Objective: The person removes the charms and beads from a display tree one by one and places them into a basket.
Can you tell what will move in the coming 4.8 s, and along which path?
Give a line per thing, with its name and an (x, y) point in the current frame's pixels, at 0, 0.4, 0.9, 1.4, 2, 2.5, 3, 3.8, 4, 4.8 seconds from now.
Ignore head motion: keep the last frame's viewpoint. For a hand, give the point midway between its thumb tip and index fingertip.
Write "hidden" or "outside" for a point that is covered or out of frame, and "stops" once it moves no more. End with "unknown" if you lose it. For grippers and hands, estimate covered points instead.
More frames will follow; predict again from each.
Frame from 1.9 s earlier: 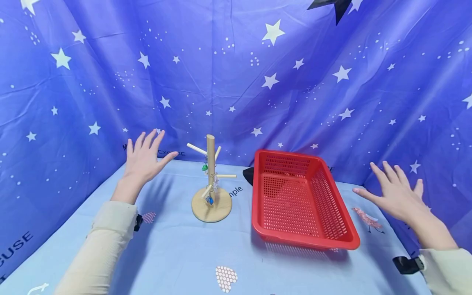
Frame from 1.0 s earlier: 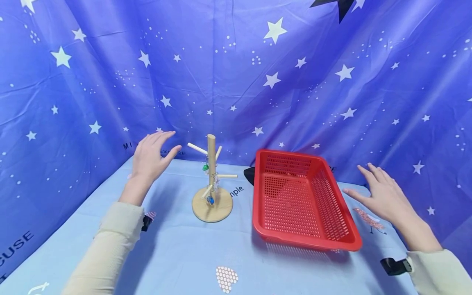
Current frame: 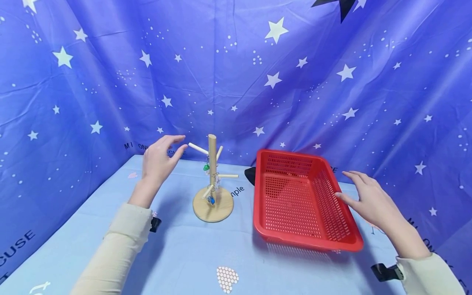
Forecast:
right hand: (344, 185) (339, 186) (330, 185) (317, 185) (293, 181) (275, 178) (263, 174) (244, 170) (241, 169) (226, 165)

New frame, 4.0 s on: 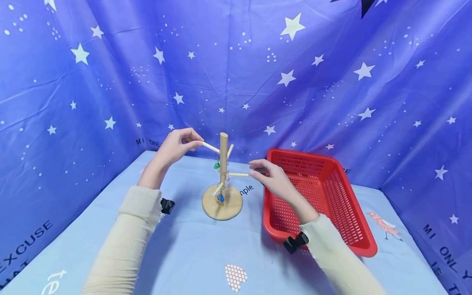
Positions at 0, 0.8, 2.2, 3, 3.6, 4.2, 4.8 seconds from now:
pale bead bracelet: (227, 179) (227, 179) (242, 176) (251, 176) (260, 176) (268, 174) (279, 170)
right hand: (252, 168) (237, 164) (243, 171) (252, 172) (262, 171) (275, 168) (288, 165)

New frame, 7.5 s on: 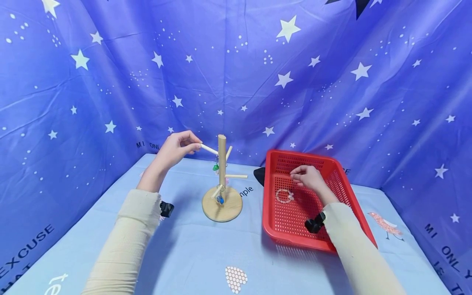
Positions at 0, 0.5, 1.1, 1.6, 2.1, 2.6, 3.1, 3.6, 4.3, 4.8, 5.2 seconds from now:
right hand: (295, 176) (290, 167) (282, 164) (273, 169) (263, 178) (246, 188) (230, 199) (224, 201) (226, 195) stops

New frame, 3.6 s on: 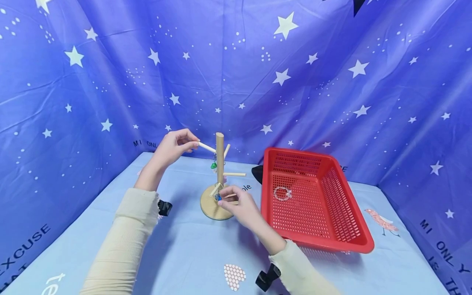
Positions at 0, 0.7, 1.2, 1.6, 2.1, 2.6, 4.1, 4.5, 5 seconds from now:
blue charm keychain: (218, 195) (218, 195) (218, 196) (219, 195) (218, 195) (215, 198) (210, 208) (212, 209) (219, 207)

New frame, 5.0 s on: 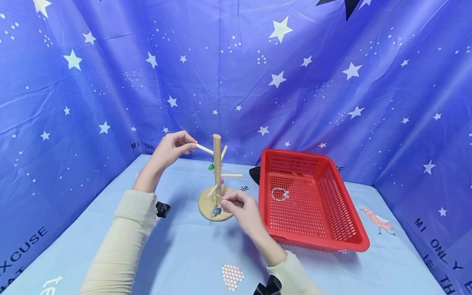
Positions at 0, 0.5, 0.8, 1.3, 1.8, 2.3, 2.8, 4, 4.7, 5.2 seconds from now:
blue charm keychain: (217, 207) (229, 198) (239, 191) (253, 180) (265, 169) (275, 163) (282, 171) (293, 185) stops
right hand: (225, 202) (238, 192) (248, 186) (264, 174) (277, 162) (286, 157) (293, 166) (308, 181) (307, 176) (305, 171)

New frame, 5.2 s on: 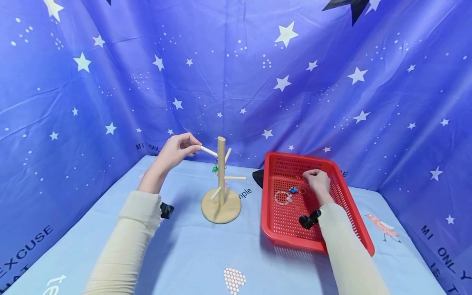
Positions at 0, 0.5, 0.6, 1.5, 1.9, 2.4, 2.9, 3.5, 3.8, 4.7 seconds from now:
left hand: (203, 146) (203, 146) (203, 146) (204, 147) (202, 150) (214, 157) (206, 146) (198, 150) stops
right hand: (309, 175) (303, 169) (301, 168) (286, 165) (282, 166) (277, 168) (265, 168) (255, 168) (244, 165) (225, 156)

